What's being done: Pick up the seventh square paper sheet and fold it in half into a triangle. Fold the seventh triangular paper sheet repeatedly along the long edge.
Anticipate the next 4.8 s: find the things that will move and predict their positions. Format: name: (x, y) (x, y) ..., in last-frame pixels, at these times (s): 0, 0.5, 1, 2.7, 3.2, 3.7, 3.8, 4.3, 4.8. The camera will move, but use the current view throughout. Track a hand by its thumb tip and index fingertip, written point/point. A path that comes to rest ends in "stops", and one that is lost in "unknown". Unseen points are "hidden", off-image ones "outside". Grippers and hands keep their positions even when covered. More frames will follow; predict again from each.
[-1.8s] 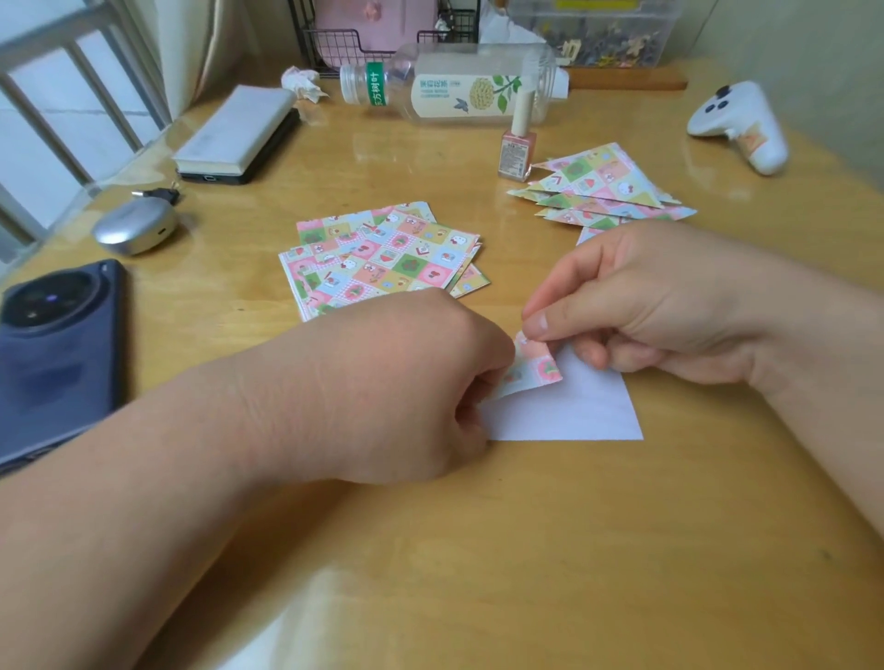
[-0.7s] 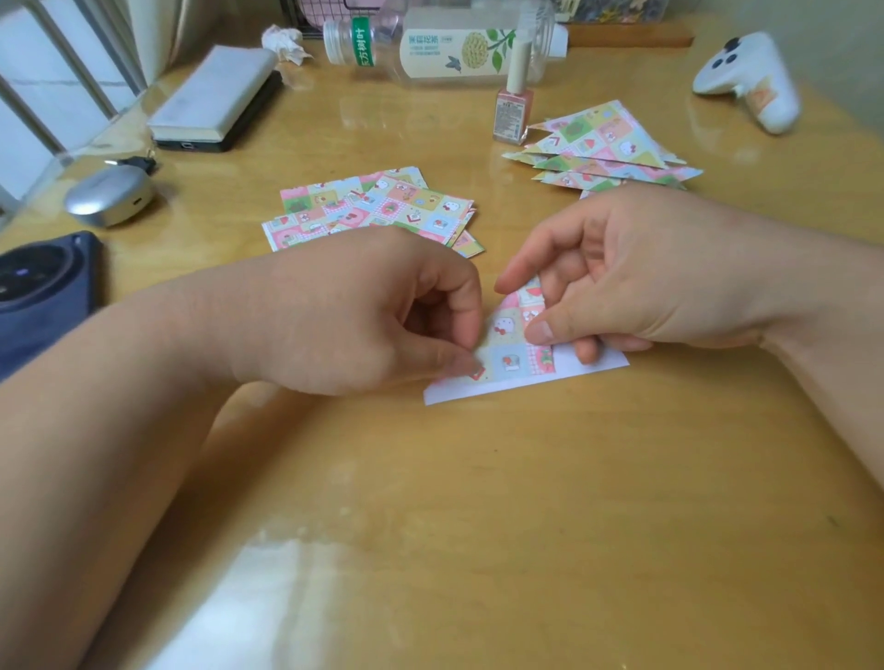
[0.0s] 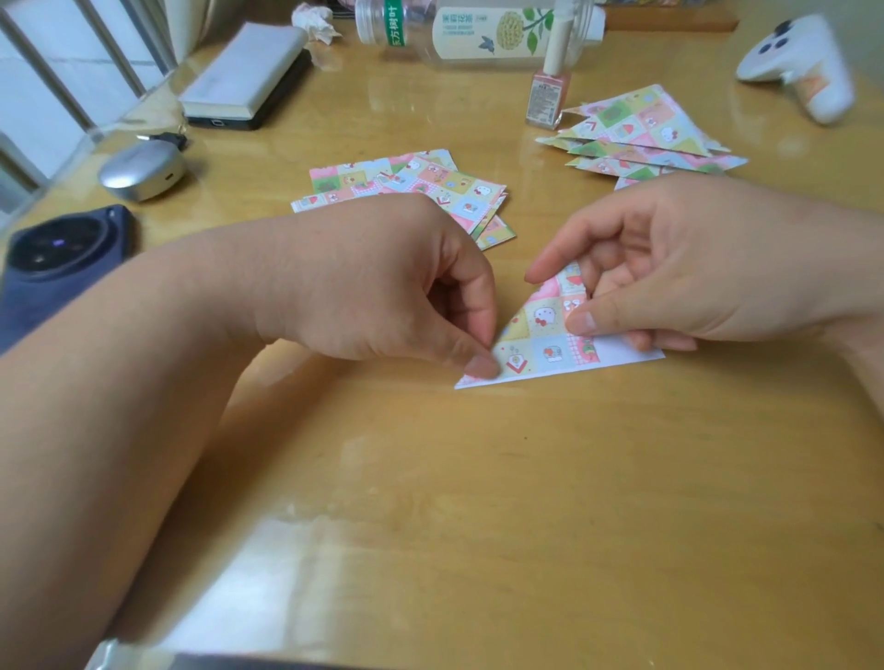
left hand: (509, 375)/(491, 355) (510, 378)/(484, 357) (512, 380)/(486, 359) (551, 353)/(526, 379) unknown
right hand: (567, 329)/(532, 280) (570, 327)/(534, 283) (572, 331)/(535, 283) (583, 348)/(529, 261) (577, 343)/(578, 295) (567, 349)/(567, 351) (569, 349)/(572, 355) (567, 348)/(557, 343) (573, 347)/(569, 346)

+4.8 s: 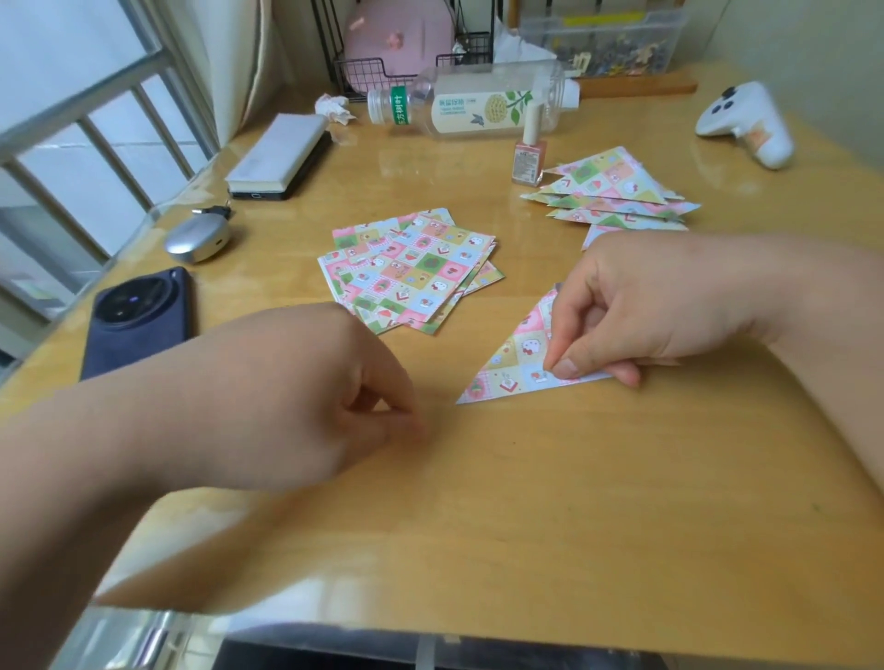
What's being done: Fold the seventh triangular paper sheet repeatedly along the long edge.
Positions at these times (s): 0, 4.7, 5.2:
left hand: (443, 420)/(413, 435) (564, 343)/(559, 271) (500, 356)/(523, 316)

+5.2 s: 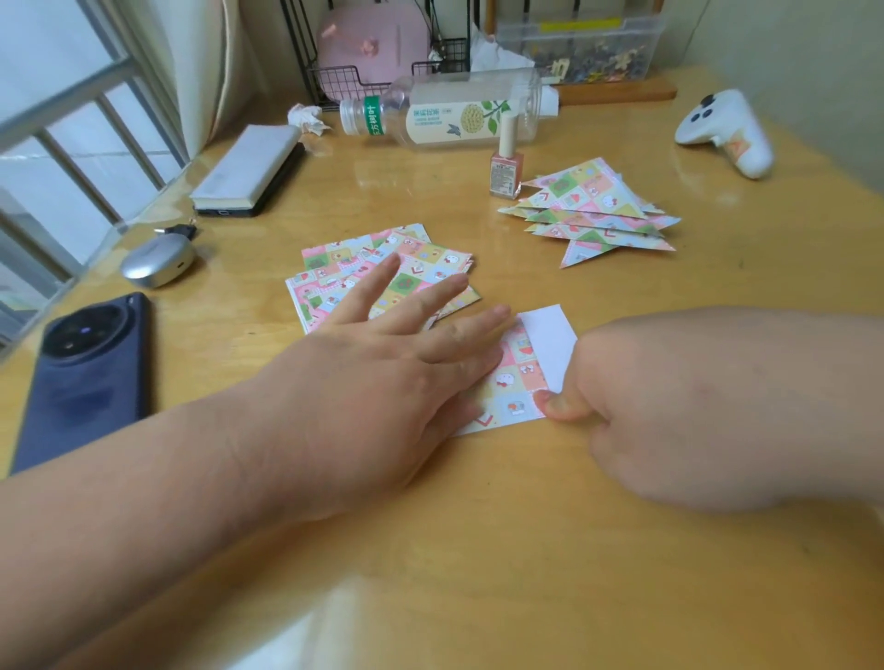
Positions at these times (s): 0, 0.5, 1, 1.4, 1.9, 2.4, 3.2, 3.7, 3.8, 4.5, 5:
pink patterned origami paper sheet: (518, 376) (516, 379) (541, 377) (529, 363) (512, 374) (516, 357) (509, 350) (522, 343) (515, 348) (575, 307) (542, 385)
left hand: (472, 388)/(499, 341) (482, 393)/(478, 352) (515, 362)/(512, 301) (519, 307)/(513, 330) (500, 316)/(499, 332) (489, 307)/(492, 327) (481, 308)/(495, 320) (492, 292)/(500, 313) (489, 297)/(499, 320) (461, 300)/(448, 323) (515, 364)/(515, 271)

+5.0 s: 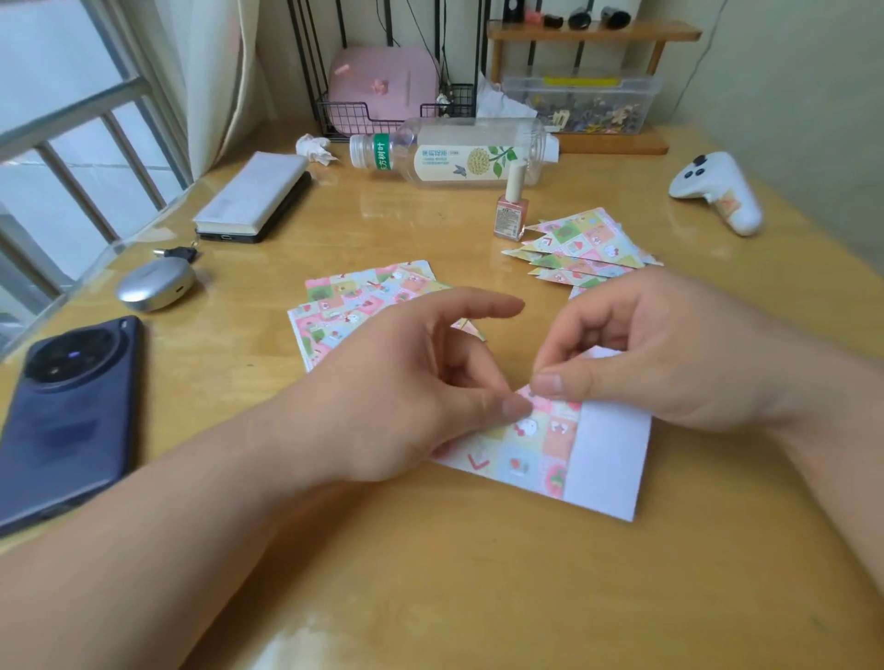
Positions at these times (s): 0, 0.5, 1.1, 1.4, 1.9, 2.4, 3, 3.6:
pink patterned origami paper sheet: (552, 439) (510, 416) (525, 486) (551, 466) (565, 476) (564, 491) stops
left hand: (525, 415)/(526, 320) (508, 350)/(484, 385) (484, 406)/(468, 427) (489, 414)/(465, 420) (494, 435)/(474, 421) (499, 433)/(488, 419) (506, 429)/(505, 417) (504, 439)/(496, 431)
right hand: (529, 390)/(537, 381) (540, 360)/(565, 360) (497, 379)/(496, 384) (494, 393)/(490, 394) (480, 388)/(495, 408) (509, 422)/(502, 402) (513, 420)/(505, 394) (526, 421)/(512, 386)

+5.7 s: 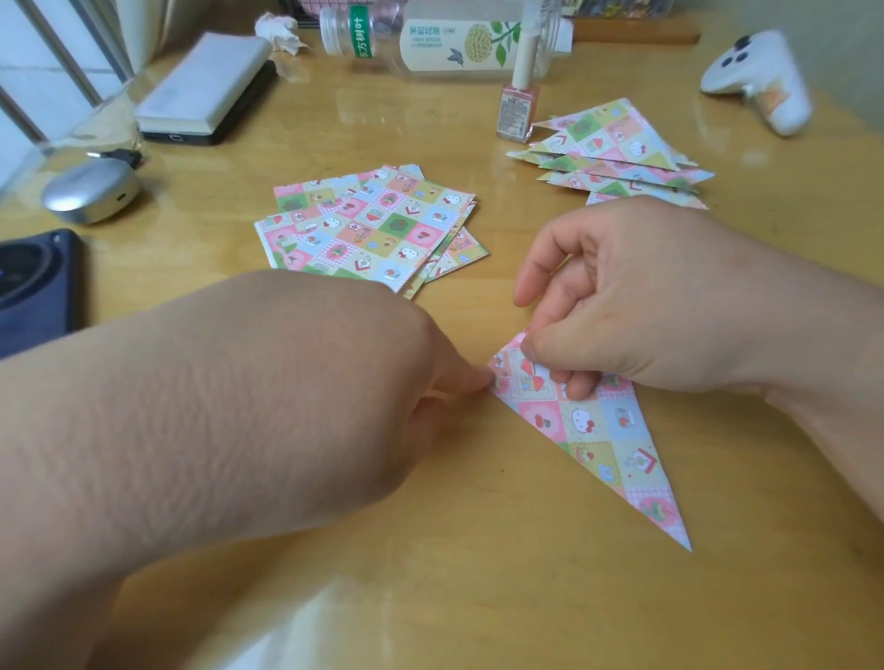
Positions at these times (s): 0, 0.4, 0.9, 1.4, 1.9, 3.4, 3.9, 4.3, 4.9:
pink patterned origami paper sheet: (591, 419) (590, 420) (591, 419) (593, 413) (594, 414) (532, 352) (562, 339) (557, 267) (579, 246)
right hand: (541, 339)/(524, 304) (486, 342)/(496, 330) (512, 336)/(524, 336) (501, 378)/(495, 316) (507, 380)/(513, 314) (618, 212)/(601, 224) (530, 262)/(530, 267) (537, 258)/(493, 234) (553, 217)/(493, 185)

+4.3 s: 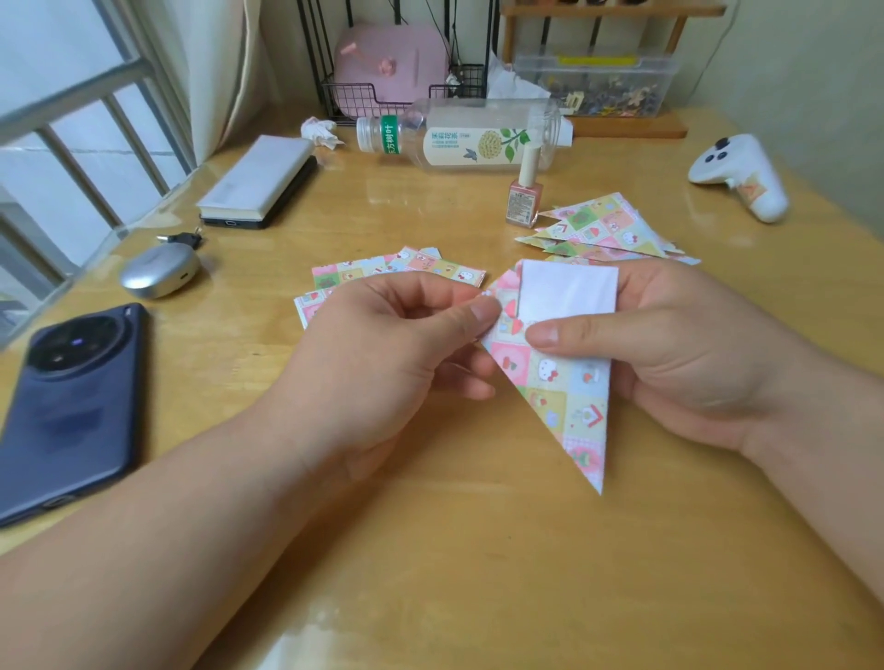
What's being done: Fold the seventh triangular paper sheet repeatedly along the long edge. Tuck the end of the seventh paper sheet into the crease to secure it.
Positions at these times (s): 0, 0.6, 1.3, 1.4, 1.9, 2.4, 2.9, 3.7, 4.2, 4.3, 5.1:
pink patterned origami paper sheet: (555, 352) (573, 337) (570, 354) (566, 355) (565, 343) (560, 319) (561, 314) (562, 318) (566, 315) (567, 322) (577, 396)
left hand: (493, 314)/(493, 328) (483, 323)/(497, 313) (506, 329)/(500, 321) (503, 329)/(492, 299) (506, 330)/(490, 312) (500, 336)/(494, 320) (501, 337)/(489, 312) (498, 326)/(505, 336) (496, 322)/(505, 332) (497, 323)/(498, 334) (520, 353)/(513, 372)
right hand: (537, 346)/(500, 321) (551, 313)/(500, 283) (609, 347)/(574, 342) (595, 385)/(569, 351) (547, 353)/(538, 299) (546, 343)/(522, 283) (546, 345)/(516, 273) (544, 354)/(516, 275) (550, 351)/(521, 268) (533, 354)/(522, 276) (536, 344)/(528, 350)

